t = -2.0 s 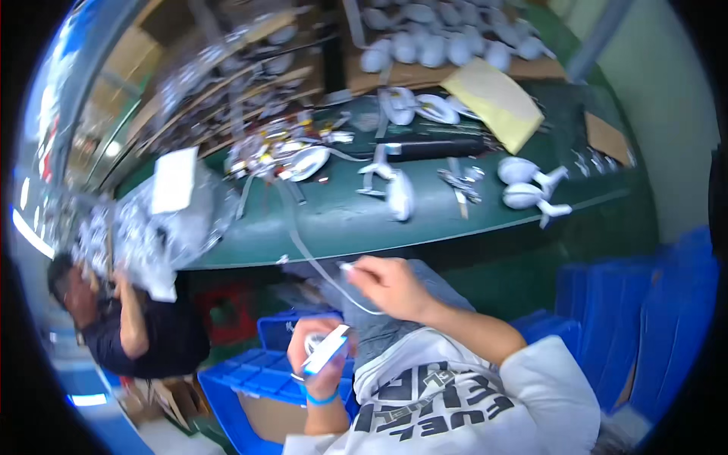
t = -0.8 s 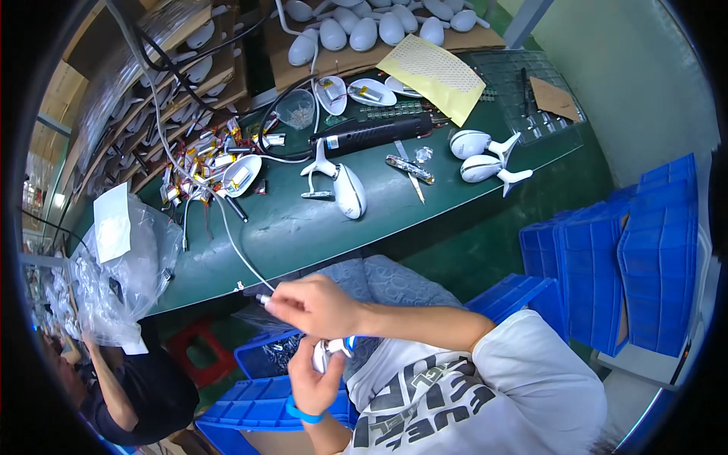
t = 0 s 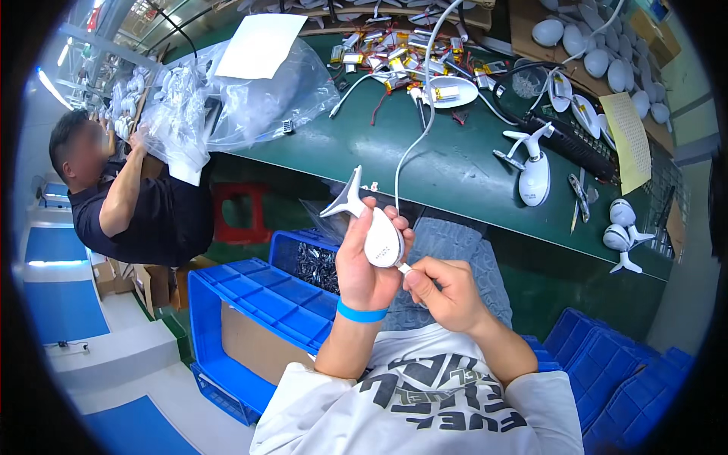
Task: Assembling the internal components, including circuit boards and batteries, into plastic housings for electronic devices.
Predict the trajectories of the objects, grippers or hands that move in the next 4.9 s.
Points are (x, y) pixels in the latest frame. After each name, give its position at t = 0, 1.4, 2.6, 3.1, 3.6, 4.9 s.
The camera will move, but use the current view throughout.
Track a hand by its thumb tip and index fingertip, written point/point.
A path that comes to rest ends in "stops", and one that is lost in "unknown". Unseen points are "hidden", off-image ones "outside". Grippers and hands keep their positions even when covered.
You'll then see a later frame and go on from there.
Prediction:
white fishtail-shaped device with chrome head: (375, 231) (201, 309) hidden hidden hidden hidden
white charging cable: (402, 165) (410, 192) (410, 193) (441, 189) stops
white fishtail-shaped device with ribbon cable: (533, 174) (533, 174) (533, 174) (533, 174) (525, 183) (445, 275)
short dark circuit strip: (507, 159) (507, 159) (507, 159) (507, 159) (507, 159) (474, 278)
left hand: (361, 213)/(372, 200) (186, 311)/(179, 300) (240, 313)/(234, 302) (469, 295)/(482, 285) (470, 302)/(478, 297) (460, 278)/(454, 255)
right hand: (410, 276)/(410, 287) (365, 300)/(376, 314) (442, 316)/(443, 311) (527, 285)/(547, 264) (514, 204)/(533, 165) (482, 278)/(470, 267)

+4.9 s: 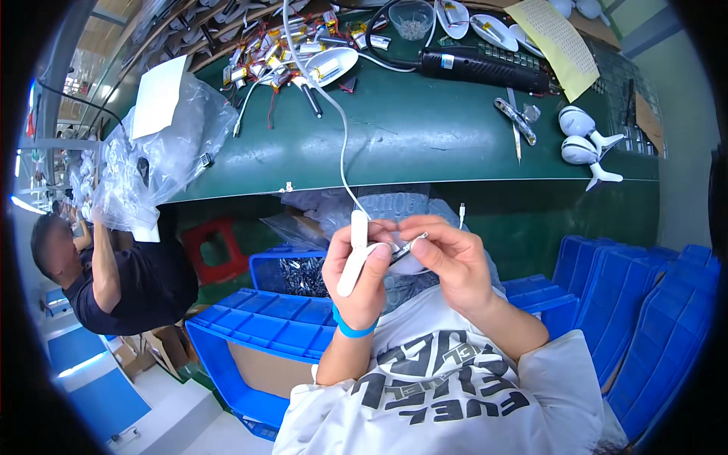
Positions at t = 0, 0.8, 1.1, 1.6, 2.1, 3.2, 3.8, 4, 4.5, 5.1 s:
white fishtail-shaped device with ribbon cable: (371, 253) (376, 285) (369, 285) (377, 283) (387, 272) (353, 265) (403, 267) (405, 273) (413, 228) (425, 206)
short dark circuit strip: (407, 247) (416, 272) (417, 273) (409, 271) (407, 248) (331, 38) stops
curved chrome head piece: (515, 121) (515, 121) (515, 121) (515, 121) (515, 121) (515, 121) (513, 122) (512, 118) (460, 210) (454, 201)
left hand: (389, 252)/(378, 228) (399, 274)/(395, 243) (397, 278)/(397, 258) (404, 277)/(398, 259) (407, 270)/(400, 253) (350, 251)/(331, 220) (391, 247)/(399, 229) (395, 247)/(401, 235) (424, 215)/(402, 206) (443, 188)/(417, 180)
right hand: (417, 244)/(403, 235) (414, 264)/(411, 234) (415, 262)/(412, 232) (407, 260)/(403, 237) (406, 270)/(402, 234) (335, 38)/(341, 11) (519, 137)/(530, 117) (520, 133)/(529, 114) (484, 202)/(448, 209) (572, 172)/(592, 142)

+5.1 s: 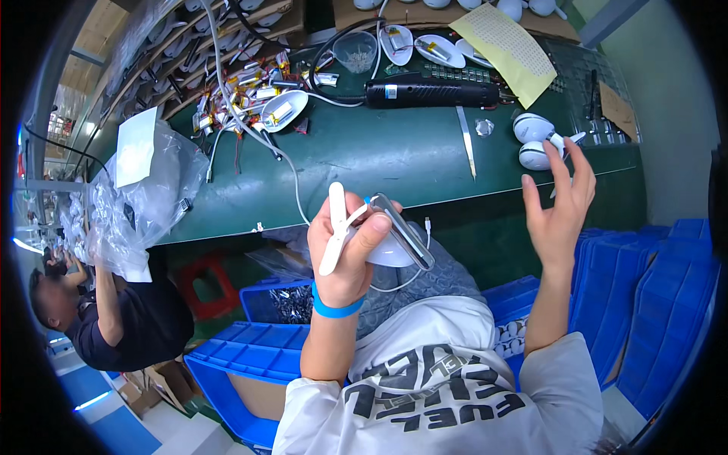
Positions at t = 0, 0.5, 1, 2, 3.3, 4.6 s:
white fishtail-shaped device with ribbon cable: (373, 240) (382, 250) (371, 266) (355, 268) (335, 324) (316, 309)
curved chrome head piece: (403, 231) (406, 232) (377, 244) (367, 251) (344, 317) (328, 289)
white fishtail-shaped housing: (539, 130) (532, 108) (532, 97) stops
white fishtail-shaped housing: (538, 158) (530, 134) (519, 119) stops
left hand: (388, 222)/(366, 216) (381, 228)/(370, 211) (333, 243)/(344, 221) (341, 235)/(339, 223) (320, 323)/(322, 304) (340, 297)/(331, 283)
right hand: (532, 181)/(548, 148) (535, 149)/(535, 118) (522, 141)/(526, 114) (402, 270)/(389, 249) (401, 316)/(385, 315) (355, 340)/(341, 290)

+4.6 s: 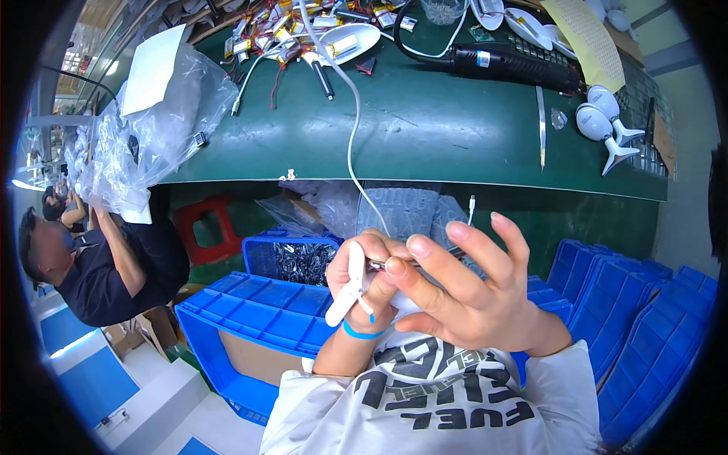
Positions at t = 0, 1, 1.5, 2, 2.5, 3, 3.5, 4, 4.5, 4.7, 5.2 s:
white fishtail-shaped device with ribbon cable: (357, 288) (383, 296) (383, 299) (376, 302) (380, 304) (383, 309) (344, 321) (348, 318) (378, 309) (378, 308) (382, 284)
curved chrome head piece: (381, 266) (385, 272) (386, 276) (407, 292) (408, 281) (390, 288) (400, 291) (409, 287) (387, 281) (387, 277) (406, 253)
left hand: (392, 277)/(380, 257) (365, 283)/(347, 267) (364, 290)/(349, 270) (375, 300)/(368, 274) (367, 315)/(366, 249) (372, 298)/(348, 276) (377, 304)/(349, 285) (393, 298)/(363, 277) (374, 289)/(358, 267) (371, 286)/(358, 261) (382, 271)/(361, 226)
right hand: (399, 330)/(396, 269) (432, 314)/(436, 264) (433, 310)/(438, 269) (431, 309)/(444, 281) (441, 300)/(438, 297) (438, 313)/(435, 299) (436, 309)/(409, 297) (439, 314)/(398, 288) (411, 319)/(420, 289) (411, 319)/(420, 286) (463, 242)/(426, 254)

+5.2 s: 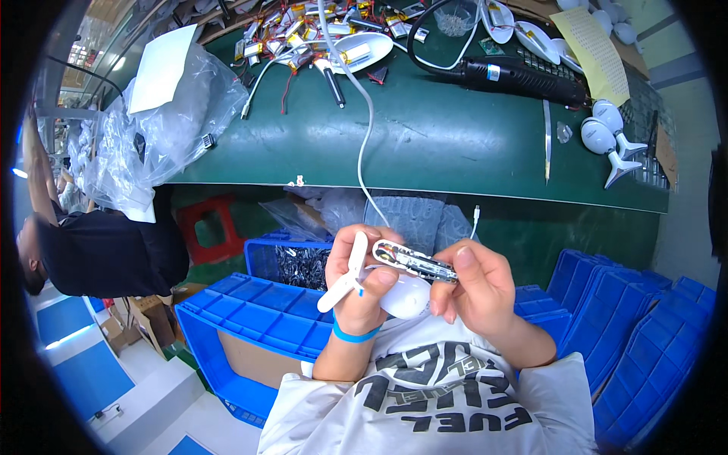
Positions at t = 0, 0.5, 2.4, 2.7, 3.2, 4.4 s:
white fishtail-shaped device with ribbon cable: (390, 291) (387, 300) (377, 304) (370, 309) (364, 314) (324, 282)
curved chrome head piece: (414, 262) (403, 275) hidden (400, 279) (397, 285) (318, 257)
left hand: (391, 279)/(370, 233) (390, 289)/(372, 246) (411, 279)/(405, 262) (408, 286)/(398, 269) (405, 288)/(395, 273) (292, 271)/(284, 239)
right hand: (469, 251)/(432, 263) (435, 291)/(433, 262) (423, 278)/(420, 272) (411, 284)/(410, 282) (409, 290)/(411, 286) (411, 274)/(416, 274)

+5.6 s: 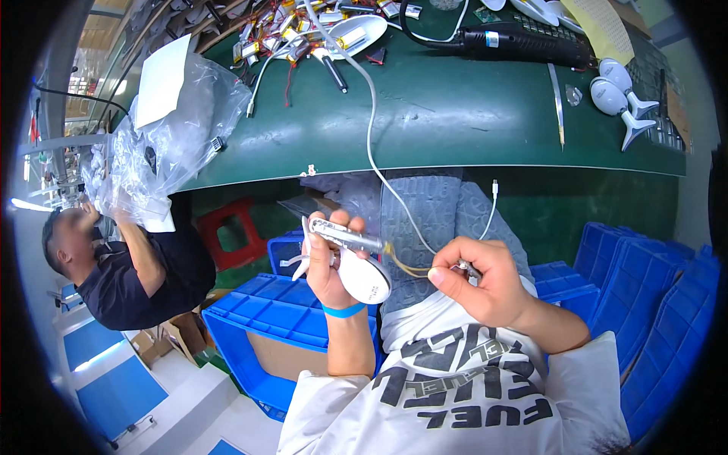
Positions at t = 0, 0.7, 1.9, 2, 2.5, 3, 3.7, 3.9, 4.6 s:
white fishtail-shaped device with ribbon cable: (356, 273) (311, 270) (395, 292) (395, 293) (383, 281) (380, 278) (384, 275) stops
curved chrome head piece: (349, 238) (303, 245) (416, 265) (417, 269) (417, 289) (418, 286) (392, 256) (396, 248) (406, 250)
tan rubber band: (407, 266) (463, 242) (424, 208) (442, 226) (425, 254) (417, 251) (430, 242) (414, 265) (426, 260)
small metallic insert with wires: (470, 271) (507, 256) (455, 240) (456, 250) (450, 267) (449, 263) (459, 264) (442, 279) (447, 274)
left hand: (309, 240)/(318, 217) (277, 248)/(277, 229) (408, 268)/(406, 251) (408, 268)/(406, 251) (414, 273)/(411, 262) (415, 268)/(412, 256) (373, 240)/(380, 226) (375, 237)/(382, 221) (388, 233)/(396, 223)
right hand: (435, 276)/(439, 273) (477, 254)/(478, 253) (432, 264)/(438, 205) (426, 270)/(438, 207) (429, 269)/(434, 214) (427, 265)/(436, 208) (431, 269)/(454, 203) (422, 284)/(430, 224) (434, 275)/(425, 241)

